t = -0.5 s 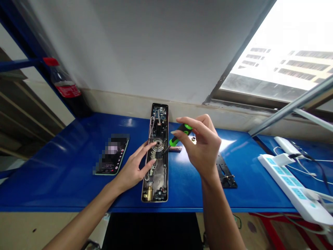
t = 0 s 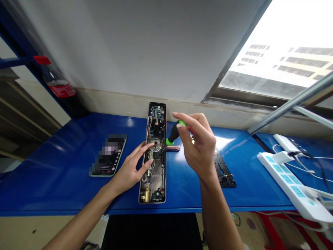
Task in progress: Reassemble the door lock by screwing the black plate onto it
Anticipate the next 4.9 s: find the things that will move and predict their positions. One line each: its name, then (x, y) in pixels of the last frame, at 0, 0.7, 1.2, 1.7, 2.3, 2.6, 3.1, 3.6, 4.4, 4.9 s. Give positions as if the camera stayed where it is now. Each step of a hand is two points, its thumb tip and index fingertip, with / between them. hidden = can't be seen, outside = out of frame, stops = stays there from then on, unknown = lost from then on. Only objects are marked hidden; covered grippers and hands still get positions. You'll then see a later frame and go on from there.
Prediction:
green and black screwdriver: (173, 137) (171, 136) (173, 138) (173, 139) (175, 137) (173, 140) (178, 143) (223, 142) (226, 142) (230, 139)
left hand: (152, 161)/(154, 144) (151, 161)/(153, 145) (152, 161)/(154, 144) (152, 161)/(154, 144) (153, 161)/(155, 145) (152, 161)/(154, 145) (153, 160)/(153, 142) (182, 157)/(185, 152) (188, 156)/(189, 154) (180, 155)/(184, 149)
right hand: (178, 128)/(173, 114) (173, 131)/(171, 114) (174, 134)/(175, 120) (171, 137)/(172, 122) (169, 139)/(172, 123) (173, 146)/(170, 128) (174, 147)/(176, 131) (217, 143)/(233, 127) (221, 143)/(228, 133) (227, 137)/(251, 123)

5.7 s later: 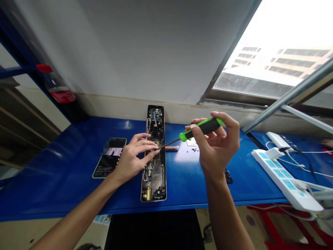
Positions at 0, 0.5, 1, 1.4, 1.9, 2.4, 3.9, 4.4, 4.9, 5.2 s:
green and black screwdriver: (194, 132) (166, 135) (156, 139) (155, 138) (141, 138) (142, 138) (147, 135) (147, 133) stops
left hand: (158, 153)/(160, 149) (143, 150)/(148, 144) (143, 152)/(148, 144) (144, 153)/(149, 145) (146, 154)/(149, 143) (147, 157)/(150, 143) stops
right hand: (193, 129)/(212, 116) (163, 136)/(171, 118) (155, 142)/(157, 123) (154, 141)/(156, 122) (151, 136)/(138, 121) (149, 134)/(136, 122) (150, 127)/(143, 114) (154, 127)/(142, 111) stops

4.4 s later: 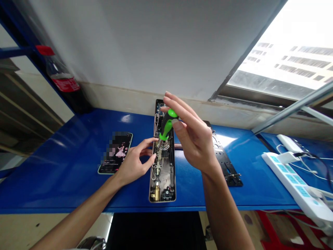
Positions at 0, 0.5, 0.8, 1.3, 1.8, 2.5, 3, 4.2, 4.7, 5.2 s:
green and black screwdriver: (166, 130) (166, 129) (166, 129) (165, 126) (164, 127) (162, 132) (206, 131) (232, 133) (191, 105) (181, 106)
left hand: (156, 156)/(158, 140) (156, 155)/(158, 140) (156, 155)/(158, 140) (156, 155)/(158, 141) (156, 155)/(158, 141) (156, 155)/(158, 141) (160, 148)/(165, 137) (190, 152)/(196, 148) (156, 141)/(163, 134) (160, 146)/(163, 141)
right hand: (174, 123)/(162, 103) (173, 125)/(160, 103) (172, 123)/(161, 104) (173, 120)/(162, 99) (171, 124)/(157, 100) (162, 135)/(153, 116) (199, 134)/(222, 111) (226, 133)/(243, 117) (185, 103)/(195, 80) (174, 103)/(184, 81)

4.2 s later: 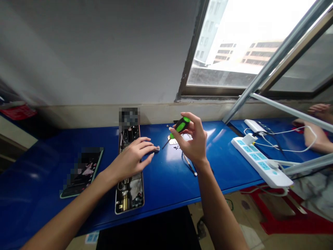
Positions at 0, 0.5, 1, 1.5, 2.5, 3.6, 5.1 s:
green and black screwdriver: (176, 131) (124, 115) (114, 117) (114, 118) (120, 117) (86, 148) (97, 143)
left hand: (152, 155)/(159, 150) (117, 152)/(122, 144) (123, 156)/(124, 150) (125, 156)/(125, 152) (122, 153)/(125, 151) (117, 150)/(122, 145) (122, 145)/(125, 140)
right hand: (172, 131)/(180, 115) (119, 114)/(120, 93) (108, 115)/(109, 96) (109, 116)/(108, 98) (113, 115)/(116, 96) (96, 152)/(66, 140) (103, 141)/(85, 133)

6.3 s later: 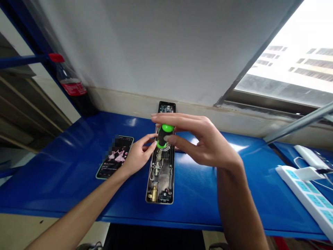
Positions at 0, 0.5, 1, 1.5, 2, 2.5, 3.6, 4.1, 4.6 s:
green and black screwdriver: (163, 139) (158, 137) (158, 139) (156, 143) (175, 139) (226, 124) (186, 165) stops
small square metal plate: (203, 146) (203, 146) (203, 146) (203, 146) (203, 146) (203, 146) (204, 145) (201, 148) (193, 141)
left hand: (157, 143)/(160, 137) (157, 144)/(161, 137) (156, 144)/(160, 140) (156, 146)/(159, 140) (156, 144)/(159, 137) (159, 146)/(160, 134) (170, 169)/(180, 160) stops
right hand: (167, 141)/(150, 123) (169, 140)/(150, 124) (164, 144)/(148, 131) (166, 150)/(145, 138) (177, 147)/(171, 128) (233, 126)/(247, 128) (202, 151)/(201, 153) (199, 144)/(200, 139) (197, 137)/(196, 136)

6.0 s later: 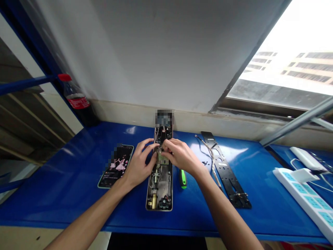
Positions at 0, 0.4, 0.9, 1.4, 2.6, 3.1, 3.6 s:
white connector cable: (212, 160) (212, 160) (213, 168) (200, 170) (191, 154) (186, 156) (184, 156)
left hand: (156, 152)/(159, 145) (161, 155)/(166, 149) (185, 150)/(188, 147) (174, 138)/(169, 114) (165, 126)/(166, 113) stops
right hand: (162, 152)/(165, 152) (180, 143)/(181, 141) (196, 138)/(198, 135) (195, 135)/(186, 134) (174, 128)/(167, 130) stops

